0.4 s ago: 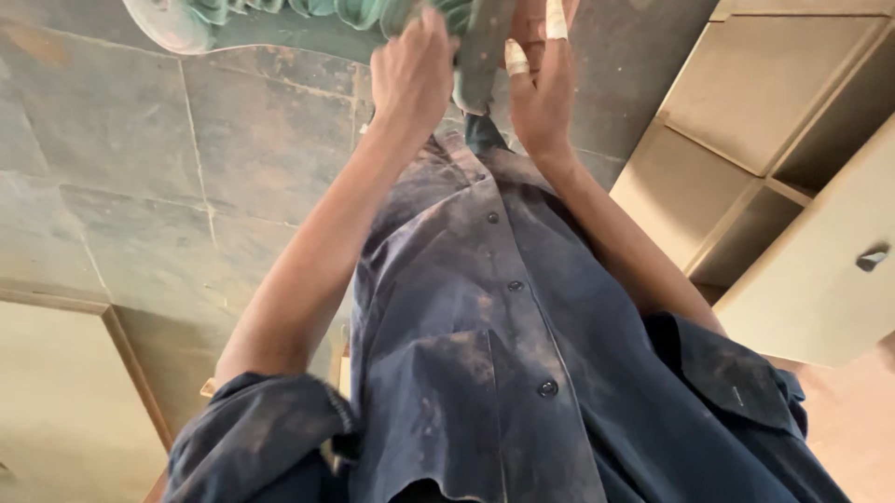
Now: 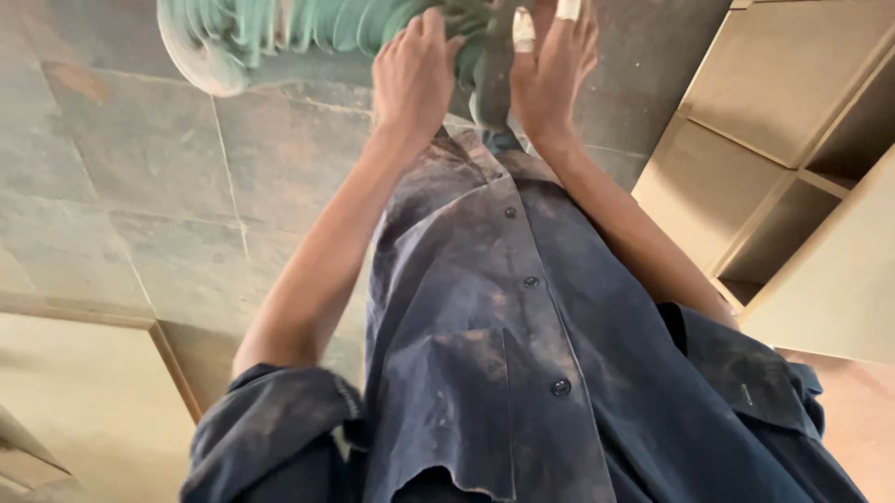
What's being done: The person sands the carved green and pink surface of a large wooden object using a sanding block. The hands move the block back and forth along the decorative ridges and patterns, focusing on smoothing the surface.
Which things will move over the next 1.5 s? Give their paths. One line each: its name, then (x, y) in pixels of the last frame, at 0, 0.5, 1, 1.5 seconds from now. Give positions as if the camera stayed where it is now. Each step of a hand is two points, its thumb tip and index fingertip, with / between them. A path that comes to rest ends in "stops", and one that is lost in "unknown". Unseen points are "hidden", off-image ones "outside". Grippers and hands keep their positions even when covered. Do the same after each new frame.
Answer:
small sanding block: (447, 24) (456, 27) (412, 58) hidden
left hand: (462, 32)/(441, 25) (464, 46)/(450, 37) (410, 67)/(399, 65) (440, 20)/outside
right hand: (524, 26)/outside (499, 21)/outside (509, 18)/outside (539, 26)/outside

